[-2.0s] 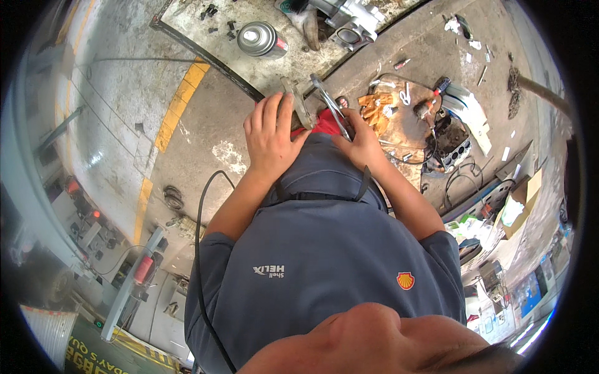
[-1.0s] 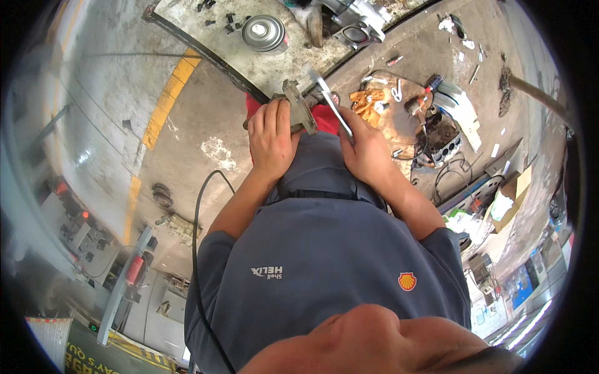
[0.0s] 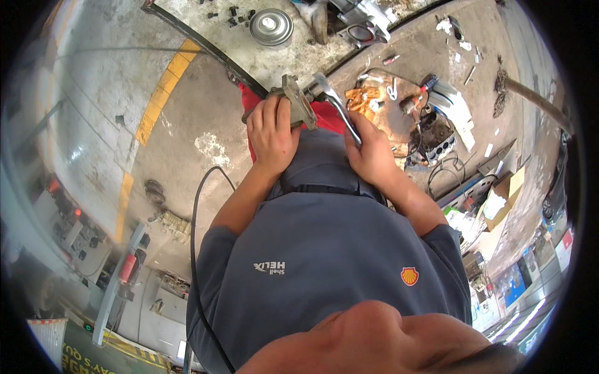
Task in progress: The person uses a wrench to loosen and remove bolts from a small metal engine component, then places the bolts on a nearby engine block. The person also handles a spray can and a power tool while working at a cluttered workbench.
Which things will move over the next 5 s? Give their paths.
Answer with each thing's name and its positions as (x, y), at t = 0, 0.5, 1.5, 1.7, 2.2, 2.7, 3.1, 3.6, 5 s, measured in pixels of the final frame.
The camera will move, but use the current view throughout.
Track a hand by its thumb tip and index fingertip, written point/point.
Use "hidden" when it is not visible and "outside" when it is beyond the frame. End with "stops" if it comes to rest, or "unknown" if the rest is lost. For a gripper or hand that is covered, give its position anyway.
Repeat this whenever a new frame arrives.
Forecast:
cast metal thermostat housing: (294, 103) (288, 108) (299, 90) (300, 89) (302, 88) (301, 87) (296, 83) (295, 82) (332, 148)
silver slip-joint pliers: (338, 107) (369, 89) (338, 93) (405, 137) (351, 101) (400, 146) (346, 92) (396, 88) (360, 115)
small metal bolt: hidden (300, 85) hidden hidden hidden hidden (319, 79) (308, 67) (313, 112)
left hand: (295, 127)/(286, 99) (288, 124)/(288, 108) (304, 104)/(276, 71) (305, 103)/(276, 72) (305, 104)/(278, 73) (304, 100)/(278, 70) (302, 97)/(274, 67) (301, 102)/(274, 73) (319, 185)/(308, 99)
right hand: (348, 134)/(345, 113) (355, 132)/(366, 114) (361, 130)/(355, 108) (365, 138)/(363, 116) (365, 132)/(360, 112) (367, 135)/(362, 114) (362, 124)/(358, 110) (376, 119)/(374, 98) (393, 129)/(397, 85)

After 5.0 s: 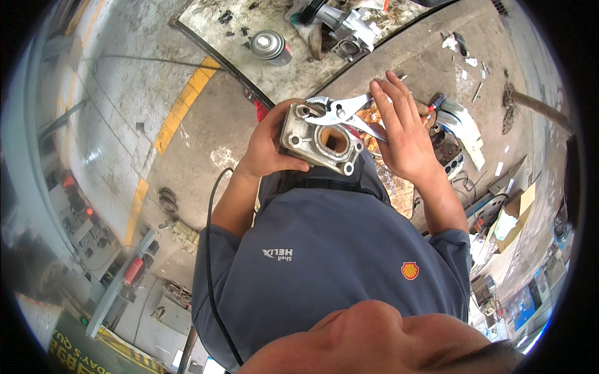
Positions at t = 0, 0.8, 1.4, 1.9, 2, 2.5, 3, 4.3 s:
cast metal thermostat housing: (320, 142) (289, 172) (299, 180) (280, 156) (275, 150) (263, 152) (205, 142) (188, 146)
silver slip-joint pliers: (344, 113) (342, 128) (343, 124) (358, 126) (354, 118) (341, 121) (267, 116) (244, 136)
small metal bolt: (303, 111) (308, 131) (321, 148) (311, 125) (308, 120) (289, 114) (237, 106) (210, 126)
left hand: (309, 175)/(300, 101) (248, 159)/(318, 136) (276, 157)/(324, 147) (256, 136)/(313, 140) (250, 124)/(309, 131) (229, 132)/(283, 117) (169, 127)/(223, 99) (185, 147)/(210, 116)
right hand: (378, 127)/(372, 83) (376, 131)/(362, 97) (358, 149)/(345, 132) (367, 178)/(366, 155) (369, 180)/(364, 153) (362, 177)/(329, 151) (302, 143)/(288, 121) (276, 157)/(257, 117)

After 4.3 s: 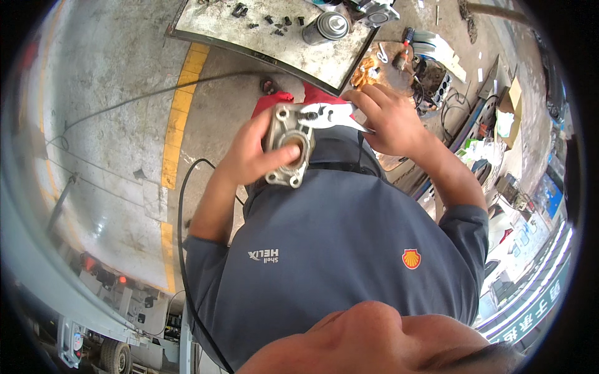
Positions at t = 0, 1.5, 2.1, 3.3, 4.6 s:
cast metal thermostat housing: (288, 145) (333, 80) (333, 82) (326, 81) (327, 81)
silver slip-joint pliers: (334, 116) (357, 100) (366, 122) (347, 103) (391, 112)
left hand: (294, 145)/(292, 108) (320, 94)/(329, 68) (318, 94)/(327, 68) (312, 96)/(319, 69) (313, 95)/(316, 70)
right hand: (369, 125)/(349, 94) (357, 120)/(362, 114) (359, 121)/(364, 112) (346, 127)/(352, 119) (369, 120)/(371, 119)

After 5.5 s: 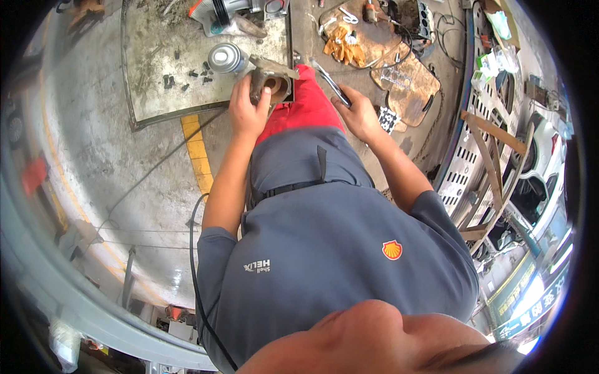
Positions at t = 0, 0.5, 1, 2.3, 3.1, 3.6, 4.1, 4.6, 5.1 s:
cast metal thermostat housing: (271, 82) (276, 83) (276, 81) (275, 84) (282, 84) (292, 89) (293, 92) (284, 95) (274, 87)
silver slip-joint pliers: (331, 84) (351, 89) (325, 87) (330, 89) (315, 89) (317, 93) (312, 94) (312, 94) (307, 85)
small metal bolt: hidden hidden hidden hidden hidden hidden (303, 75) (299, 78) (291, 70)
left hand: (267, 91)/(251, 76) (265, 85)/(259, 77) (263, 83)/(254, 77) (275, 92)/(253, 77) (278, 95)/(266, 82) (307, 107)/(277, 70) (304, 110)/(283, 76) (296, 113)/(268, 80) (293, 101)/(258, 74)
right hand: (335, 101)/(337, 89) (342, 104)/(340, 87) (342, 103)/(334, 92) (332, 111)/(330, 108) (325, 111)/(327, 90) (328, 110)/(324, 90) (329, 99)/(320, 85) (335, 104)/(323, 85) (326, 90)/(314, 76)

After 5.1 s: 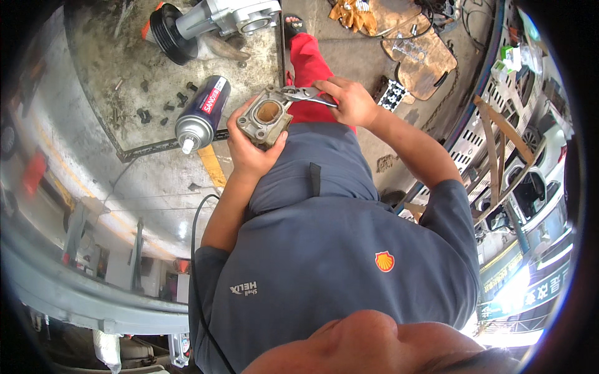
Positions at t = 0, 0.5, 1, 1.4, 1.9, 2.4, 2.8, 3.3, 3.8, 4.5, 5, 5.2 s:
cast metal thermostat housing: (264, 119) (261, 120) (283, 117) (299, 109) (307, 106) (287, 107) (293, 110) (293, 108) stops
silver slip-joint pliers: (306, 95) (300, 95) (314, 99) (337, 101) (346, 112) (347, 88) (337, 83) (327, 80) (355, 103) (326, 89) (337, 80) (354, 69)
left hand: (287, 133)/(245, 103) (281, 134)/(239, 108) (298, 127)/(267, 104) (304, 127)/(286, 98) (312, 129)/(296, 94) (296, 126)/(281, 105) (296, 131)/(277, 102) (297, 128)/(280, 101) (299, 128)/(280, 101) (299, 128)/(283, 101) (298, 125)/(281, 98) (297, 127)/(278, 98)
right hand: (327, 101)/(314, 85) (325, 98)/(307, 82) (340, 123)/(334, 98) (344, 128)/(344, 101) (348, 129)/(343, 98) (353, 126)/(357, 88) (344, 124)/(351, 93) (344, 117)/(351, 93) (343, 125)/(352, 97) (344, 112)/(346, 88) (363, 112)/(362, 88) (353, 106)/(350, 93)

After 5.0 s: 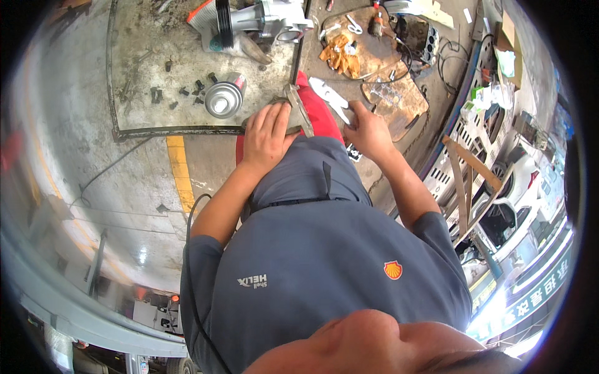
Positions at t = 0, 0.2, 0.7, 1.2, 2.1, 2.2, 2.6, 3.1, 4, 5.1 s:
cast metal thermostat housing: (296, 112) (295, 108) (287, 114) (273, 106) (279, 101) (279, 100) (278, 101) (279, 100) (282, 99) (275, 109)
silver slip-joint pliers: (330, 97) (347, 88) (336, 95) (319, 86) (359, 89) (351, 92) (326, 108) (330, 107) (335, 101) (420, 33)
left hand: (293, 131)/(287, 101) (294, 131)/(285, 100) (271, 115)/(283, 98) (261, 96)/(251, 93) (264, 92)/(254, 85) (265, 92)/(257, 86) (264, 91)/(257, 88) (264, 91)/(257, 86) (267, 91)/(259, 85) (390, 4)/outside
right hand: (350, 125)/(350, 106) (343, 118)/(340, 108) (309, 123)/(314, 115) (319, 115)/(322, 102) (348, 116)/(343, 107) (345, 119)/(340, 114) (341, 135)/(332, 107) (341, 134)/(331, 103) (342, 136)/(335, 104) (439, 57)/(407, 38)

